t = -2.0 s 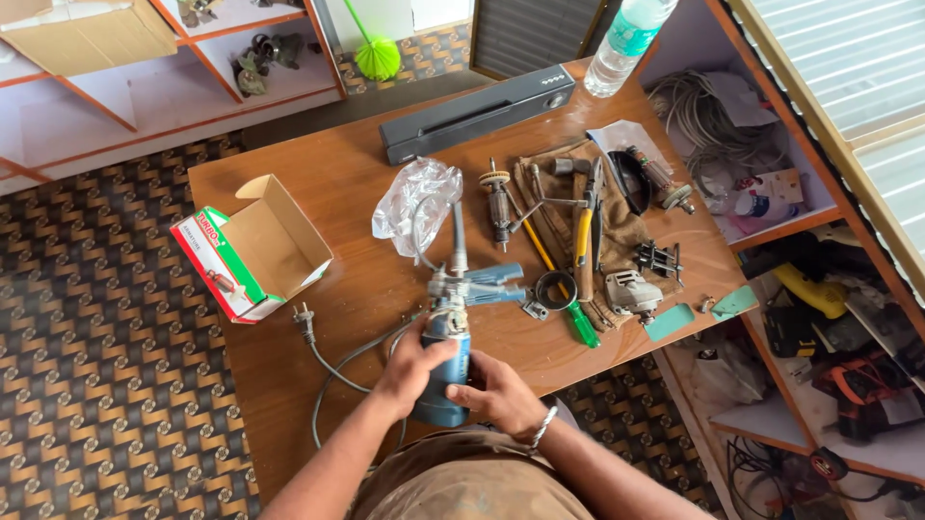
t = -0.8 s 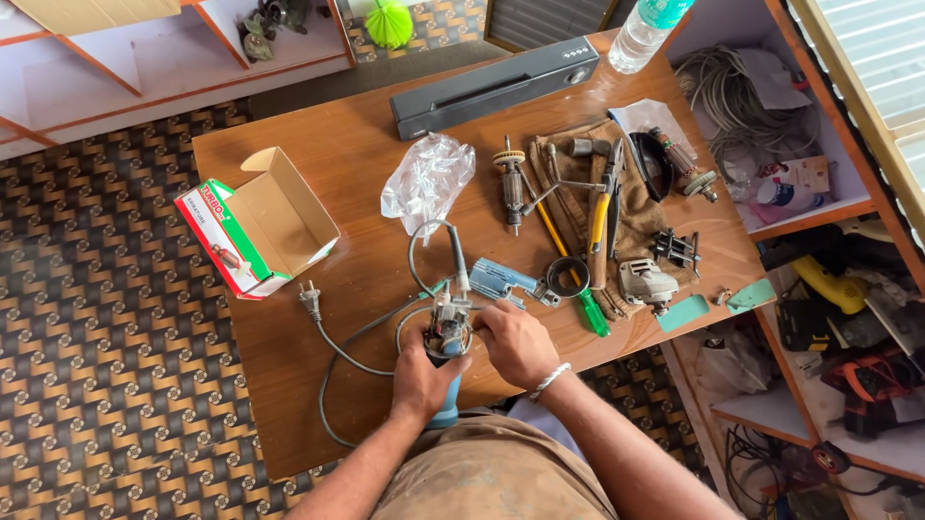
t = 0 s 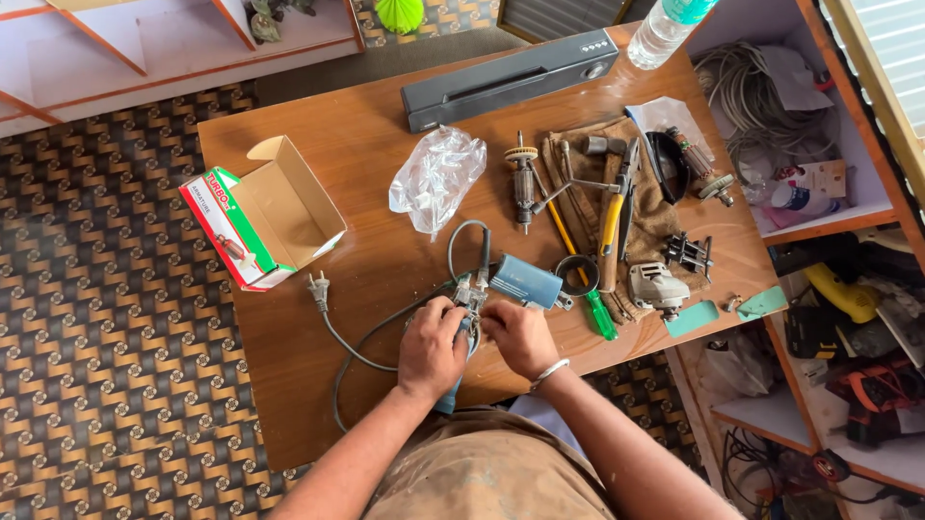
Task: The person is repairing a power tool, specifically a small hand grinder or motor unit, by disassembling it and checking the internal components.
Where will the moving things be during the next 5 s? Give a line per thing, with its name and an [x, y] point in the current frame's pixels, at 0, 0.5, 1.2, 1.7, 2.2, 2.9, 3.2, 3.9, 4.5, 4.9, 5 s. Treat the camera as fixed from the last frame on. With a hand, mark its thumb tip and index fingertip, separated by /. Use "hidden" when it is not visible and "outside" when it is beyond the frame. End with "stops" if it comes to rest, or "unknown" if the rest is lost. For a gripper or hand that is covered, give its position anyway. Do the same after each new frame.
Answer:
left hand: [462, 332]/[464, 310] [472, 328]/[472, 313] [476, 333]/[475, 327] [472, 332]/[473, 327] [481, 336]/[470, 333] [479, 331]/[475, 332] [481, 331]/[477, 327] [483, 313]/[476, 323] [479, 317]/[483, 317] stops
right hand: [481, 322]/[481, 316] [493, 309]/[495, 323] [490, 318]/[497, 317] [478, 327]/[488, 327] [496, 314]/[491, 321] [488, 323]/[483, 326] [492, 321]/[487, 325] [484, 329]/[486, 339] [489, 321]/[491, 327] [489, 324]/[487, 325] [487, 327]/[483, 328]

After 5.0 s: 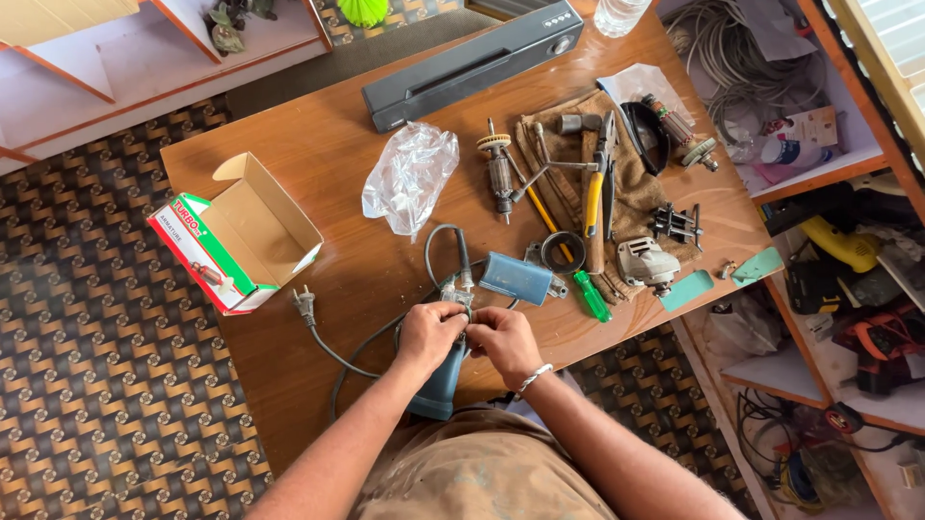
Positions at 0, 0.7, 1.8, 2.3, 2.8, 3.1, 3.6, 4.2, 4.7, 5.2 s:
strip of green insulating tape: hidden hidden hidden hidden hidden hidden hidden [472, 325] [480, 317] [489, 309]
right hand: [471, 327]/[467, 328] [468, 335]/[464, 338] [473, 332]/[472, 335] [472, 332]/[470, 336] [473, 331]/[478, 320] [478, 319]/[477, 320] [481, 325]/[481, 331] [477, 327]/[473, 325] [470, 330]/[465, 321] [488, 316]/[483, 322]

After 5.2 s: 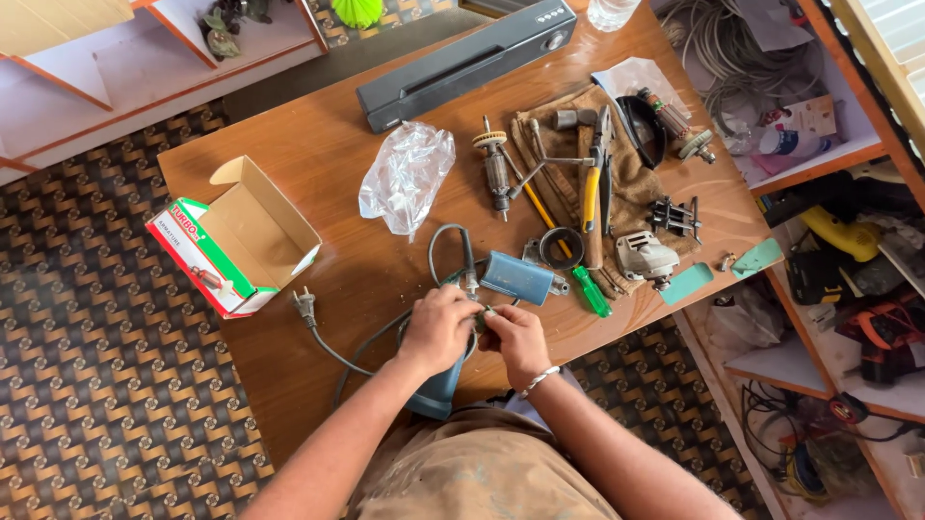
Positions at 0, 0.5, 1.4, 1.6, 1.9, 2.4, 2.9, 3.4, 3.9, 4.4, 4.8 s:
strip of green insulating tape: [487, 308] [473, 330] [485, 325] [490, 316] [478, 331] [477, 332] [488, 326] [499, 319] [482, 325] [477, 325] [489, 326]
right hand: [487, 315]/[481, 321] [479, 327]/[477, 324] [475, 328]/[480, 327] [491, 319]/[483, 327] [485, 323]/[484, 334] [483, 327]/[471, 332] [477, 328]/[469, 332] [489, 319]/[480, 320] [471, 332]/[473, 331] stops

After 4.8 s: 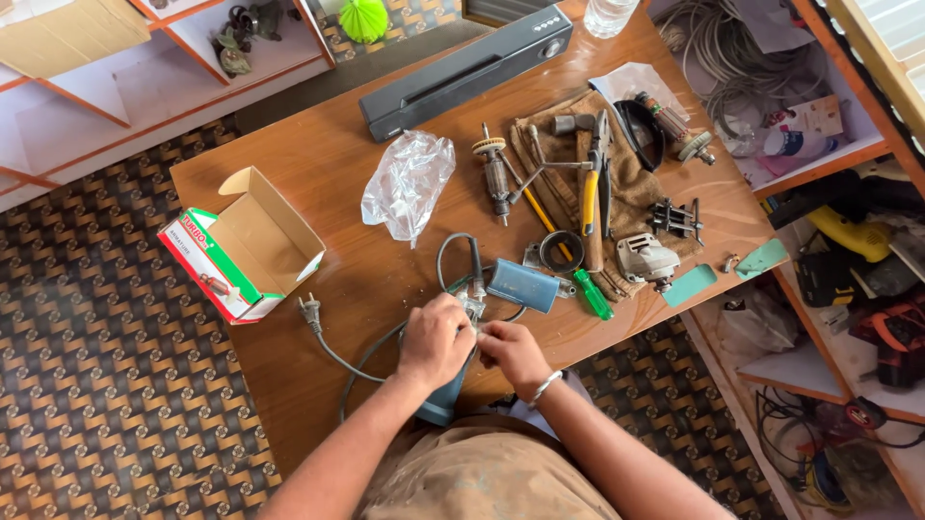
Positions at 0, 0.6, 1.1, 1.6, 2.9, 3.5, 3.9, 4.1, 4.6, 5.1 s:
strip of green insulating tape: [490, 329] [508, 331] [499, 320] [490, 309] [458, 284] stops
left hand: [471, 328]/[466, 329] [477, 318]/[481, 320] [479, 329]/[483, 320] [475, 317]/[475, 310] [447, 291]/[450, 262] [452, 303]/[453, 301] [453, 305]/[451, 300] [453, 305]/[450, 301] [451, 306]/[449, 304] [425, 316]/[429, 298]
right hand: [479, 335]/[474, 338] [487, 332]/[485, 328] [474, 324]/[475, 333] [480, 328]/[486, 322] [487, 335]/[482, 336] [484, 353]/[484, 349] [465, 331]/[463, 327] [465, 325]/[462, 327] [450, 337]/[451, 338] [501, 254]/[494, 242]

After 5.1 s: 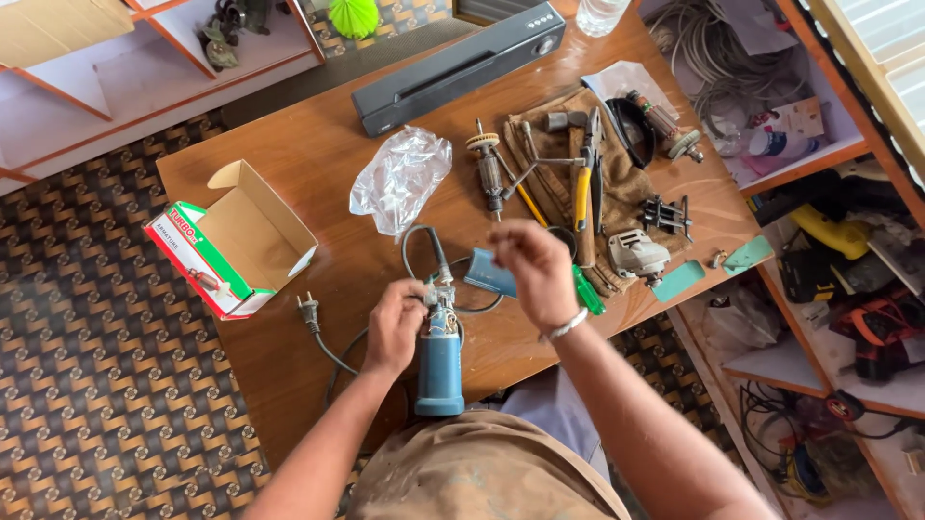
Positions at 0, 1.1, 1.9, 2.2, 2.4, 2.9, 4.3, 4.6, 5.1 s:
blue angle grinder body with power cord: [439, 354] [443, 352] [441, 349] [441, 349] [444, 349] [433, 353] [426, 363] stops
left hand: [423, 311]/[428, 293] [463, 353]/[419, 314] [465, 349]/[418, 313] [462, 348]/[417, 312] [459, 353]/[419, 314] [448, 351]/[414, 312] [409, 345]/[432, 323] [419, 339]/[437, 326] [424, 343]/[438, 326]
right hand: [501, 249]/[494, 237] [455, 317]/[459, 320] [454, 314]/[460, 319] [454, 313]/[460, 317] [461, 305]/[467, 312] [452, 303]/[459, 303] [444, 325]/[443, 330] [448, 324]/[448, 329] [437, 322]/[439, 326]

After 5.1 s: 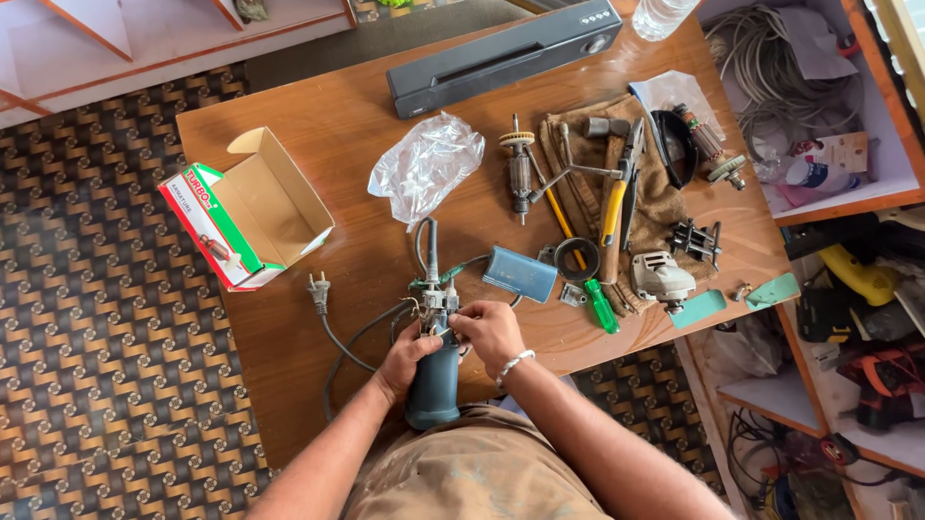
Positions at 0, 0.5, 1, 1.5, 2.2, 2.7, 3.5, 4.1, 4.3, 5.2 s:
left hand: [437, 339]/[452, 321] [435, 349]/[449, 330] [423, 343]/[444, 319] [423, 344]/[445, 322] [427, 340]/[442, 318] [439, 338]/[444, 321] [414, 323]/[444, 316] [406, 309]/[439, 318] [414, 303]/[444, 315] [420, 299]/[441, 313]
right hand: [452, 318]/[453, 322] [456, 327]/[459, 327] [460, 322]/[458, 313] [469, 333]/[468, 326] [451, 321]/[456, 316] [453, 330]/[457, 330] [445, 312]/[449, 304] [456, 327]/[453, 320] [469, 324]/[468, 320] [455, 326]/[457, 318]

